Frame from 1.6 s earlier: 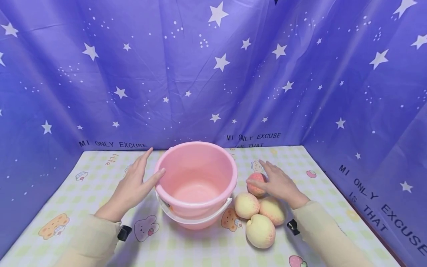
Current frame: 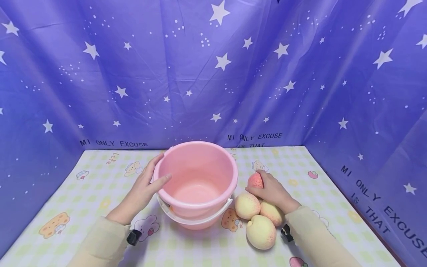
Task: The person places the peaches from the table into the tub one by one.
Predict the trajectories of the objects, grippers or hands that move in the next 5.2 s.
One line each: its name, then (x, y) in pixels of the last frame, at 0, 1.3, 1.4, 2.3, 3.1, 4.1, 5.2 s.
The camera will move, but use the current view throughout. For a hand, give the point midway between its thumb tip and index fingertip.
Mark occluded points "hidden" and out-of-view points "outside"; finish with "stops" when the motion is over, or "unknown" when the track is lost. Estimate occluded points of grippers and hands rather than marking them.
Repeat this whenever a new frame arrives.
reddish-pink peach: (258, 184) (258, 183) (258, 183) (259, 178) (259, 168) (252, 158) (243, 154)
right hand: (258, 179) (260, 179) (260, 179) (261, 173) (261, 163) (253, 154) (244, 150)

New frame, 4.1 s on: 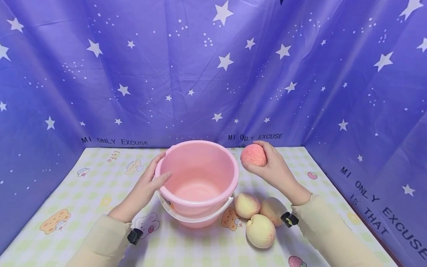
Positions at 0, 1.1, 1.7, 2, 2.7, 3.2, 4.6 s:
reddish-pink peach: (254, 158) (245, 154) (233, 155) (224, 156) (212, 159) (204, 160) (194, 197)
right hand: (254, 153) (246, 150) (233, 152) (224, 154) (213, 157) (204, 159) (198, 162)

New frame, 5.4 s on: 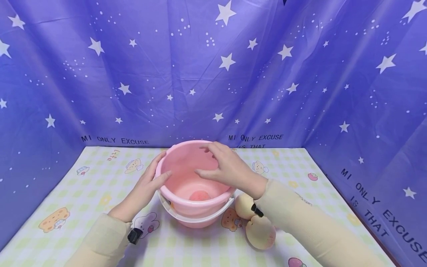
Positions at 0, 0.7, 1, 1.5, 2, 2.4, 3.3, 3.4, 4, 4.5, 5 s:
right hand: (202, 160) (216, 162) (222, 164) (230, 166) (238, 171) (244, 175) (248, 181) (248, 182) (249, 185) (250, 189) (249, 193)

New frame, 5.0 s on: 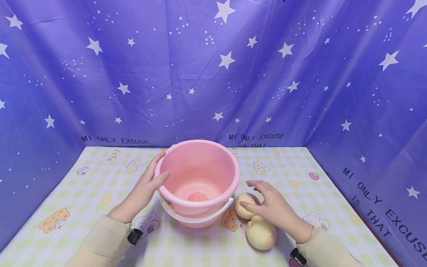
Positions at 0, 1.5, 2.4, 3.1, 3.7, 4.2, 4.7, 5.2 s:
right hand: (249, 193) (244, 199) (241, 203) stops

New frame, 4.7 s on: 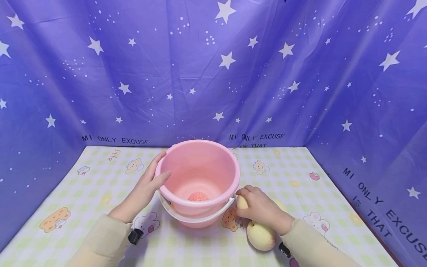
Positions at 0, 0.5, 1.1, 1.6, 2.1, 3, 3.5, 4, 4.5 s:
pale yellow peach: (246, 205) (247, 204) (249, 205) (250, 205) (250, 205) (252, 201) (253, 198) (254, 195) (257, 190)
right hand: (241, 204) (243, 203) (244, 203) (245, 204) (246, 203) (247, 200) (248, 196) (249, 193) (251, 188)

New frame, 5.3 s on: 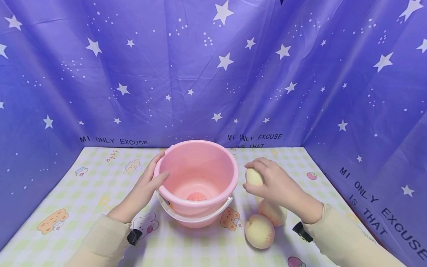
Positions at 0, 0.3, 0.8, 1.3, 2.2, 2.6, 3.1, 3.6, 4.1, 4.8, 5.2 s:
pale yellow peach: (256, 180) (257, 178) (256, 172) (255, 168) (250, 165) (246, 163) (241, 161) (235, 159) (229, 159) (220, 160) (215, 162)
right hand: (251, 177) (251, 174) (251, 169) (250, 165) (246, 161) (242, 159) (237, 156) (232, 155) (225, 156) (215, 159) (210, 160)

